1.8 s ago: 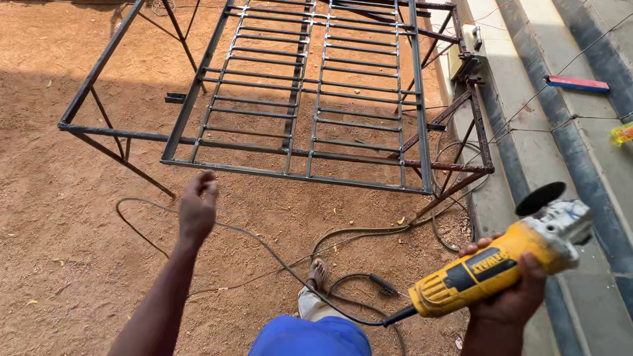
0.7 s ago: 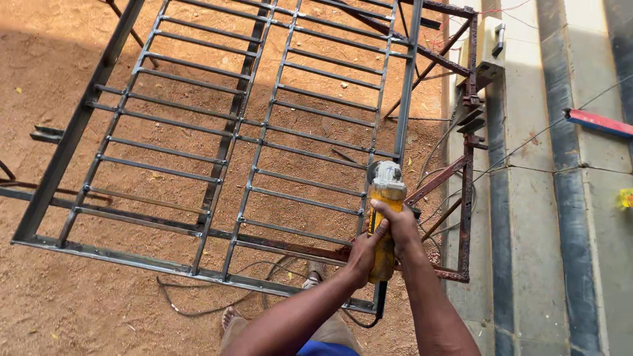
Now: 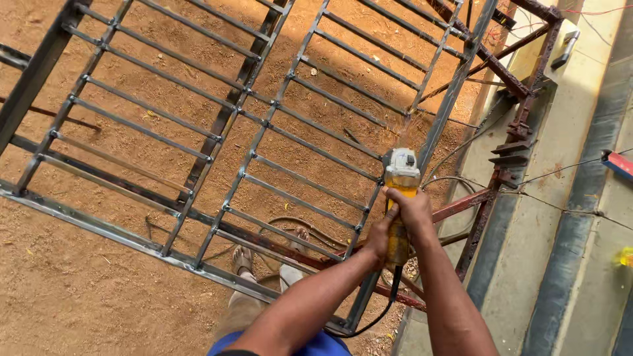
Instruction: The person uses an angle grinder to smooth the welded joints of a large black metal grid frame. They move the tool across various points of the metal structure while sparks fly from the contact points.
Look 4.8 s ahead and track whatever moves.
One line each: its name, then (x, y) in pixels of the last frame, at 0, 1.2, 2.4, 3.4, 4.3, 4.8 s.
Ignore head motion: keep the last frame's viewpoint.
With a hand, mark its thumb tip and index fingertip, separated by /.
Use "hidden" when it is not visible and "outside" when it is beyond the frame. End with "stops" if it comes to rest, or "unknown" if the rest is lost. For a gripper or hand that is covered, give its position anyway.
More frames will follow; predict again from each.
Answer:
yellow corded angle grinder: (400, 206) (416, 212) (425, 188) (426, 190) (423, 207) (400, 210)
left hand: (394, 203)/(411, 219) (408, 212)/(424, 228) (414, 192)/(438, 200) (416, 196)/(439, 201) (416, 208)/(440, 221) (389, 210)/(410, 221)
right hand: (388, 189)/(393, 187) (404, 192)/(408, 193) (411, 177)/(416, 174) (410, 183)/(418, 176) (407, 196)/(415, 189) (384, 195)/(392, 195)

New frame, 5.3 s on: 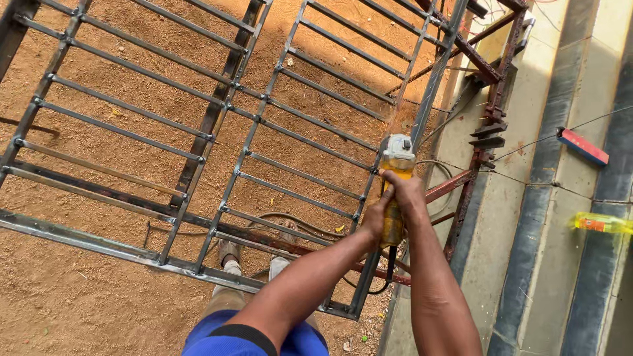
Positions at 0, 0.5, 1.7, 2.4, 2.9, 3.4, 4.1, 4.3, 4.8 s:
yellow corded angle grinder: (396, 189) (401, 184) (401, 173) (400, 169) (400, 169) (398, 170) (398, 167) (394, 167) (390, 166)
left hand: (390, 189)/(407, 203) (392, 189)/(409, 203) (397, 175)/(411, 193) (400, 170)/(411, 191) (399, 172)/(410, 192) (396, 172)/(408, 192) (393, 169)/(410, 188) (391, 168)/(408, 182) (388, 166)/(399, 182)
right hand: (387, 174)/(392, 175) (389, 173)/(398, 178) (391, 155)/(390, 159) (392, 151)/(392, 154) (391, 151)/(391, 153) (389, 153)/(390, 153) (387, 150)/(388, 149) (383, 150)/(385, 151) (381, 147)/(380, 151)

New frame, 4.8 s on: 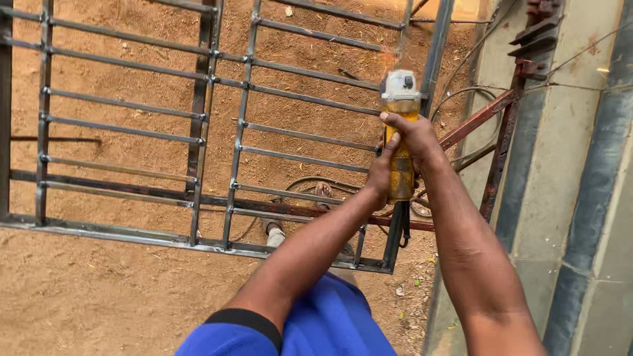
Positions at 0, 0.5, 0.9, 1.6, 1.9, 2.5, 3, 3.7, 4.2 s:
yellow corded angle grinder: (401, 134) (410, 132) (408, 133) (409, 139) (406, 149) (419, 130) (411, 121) (400, 156) (400, 156)
left hand: (397, 135)/(414, 150) (400, 137)/(416, 150) (400, 138)/(414, 146) (405, 139)/(426, 148) (404, 149)/(425, 152) (415, 129)/(427, 137) (405, 125)/(421, 137) (398, 157)/(409, 172) (395, 158)/(410, 173)
right hand: (387, 114)/(388, 118) (398, 113)/(398, 115) (397, 117)/(399, 120) (395, 120)/(399, 125) (394, 131)/(397, 131) (409, 106)/(412, 109) (398, 111)/(400, 109) (391, 133)/(390, 133) (389, 135)/(388, 140)

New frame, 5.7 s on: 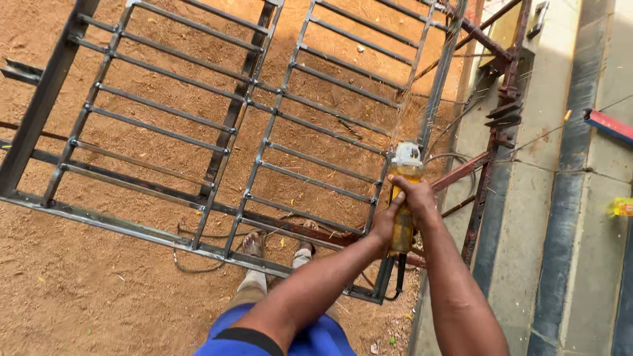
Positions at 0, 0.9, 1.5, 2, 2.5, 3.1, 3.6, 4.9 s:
left hand: (402, 190)/(414, 206) (399, 193)/(415, 210) (402, 202)/(416, 217) (401, 195)/(414, 215) (401, 195)/(416, 215) (402, 193)/(416, 209) (391, 196)/(408, 210) (399, 196)/(409, 213)
right hand: (395, 169)/(394, 176) (395, 178)/(401, 187) (392, 182)/(395, 187) (394, 181)/(397, 185) (395, 183)/(398, 183) (396, 174)/(398, 177) (384, 179)/(387, 179) (390, 175)/(419, 174)

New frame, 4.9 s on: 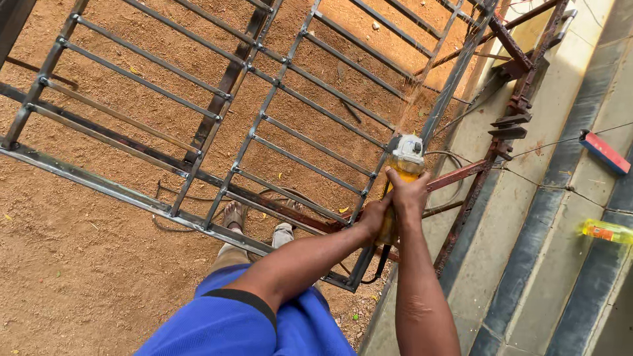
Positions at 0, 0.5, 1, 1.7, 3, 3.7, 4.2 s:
yellow corded angle grinder: (399, 189) (393, 188) (398, 189) (400, 177) (401, 176) (396, 189) (398, 190)
left hand: (390, 195)/(397, 212) (388, 188)/(399, 200) (392, 186)/(402, 196) (393, 188)/(404, 203) (390, 183)/(404, 199) (390, 185)/(405, 197) (392, 184)/(406, 194)
right hand: (386, 172)/(414, 175) (380, 169)/(409, 164) (386, 167)/(416, 164) (390, 163)/(418, 161) (386, 166)/(413, 158) (385, 170)/(412, 160) (387, 171)/(423, 160)

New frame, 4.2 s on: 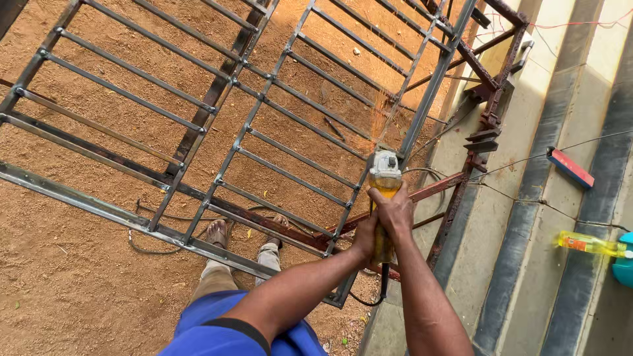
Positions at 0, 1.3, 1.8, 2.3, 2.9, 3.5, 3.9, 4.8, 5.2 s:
yellow corded angle grinder: (384, 205) (390, 199) (388, 197) (386, 198) (388, 200) (392, 260) (355, 279) (356, 277) (366, 232)
left hand: (378, 199)/(392, 209) (382, 201)/(394, 218) (380, 199)/(395, 209) (379, 196)/(394, 207) (381, 198)/(397, 207) (392, 271)/(387, 276) (346, 298)/(344, 295) (353, 280)/(356, 290) (364, 231)/(375, 247)
right hand: (372, 186)/(406, 175) (378, 185)/(402, 178) (375, 181)/(402, 172) (374, 180)/(402, 173) (378, 182)/(400, 175) (425, 261)/(412, 239) (369, 281)/(367, 259) (360, 259)/(354, 253) (359, 217)/(362, 212)

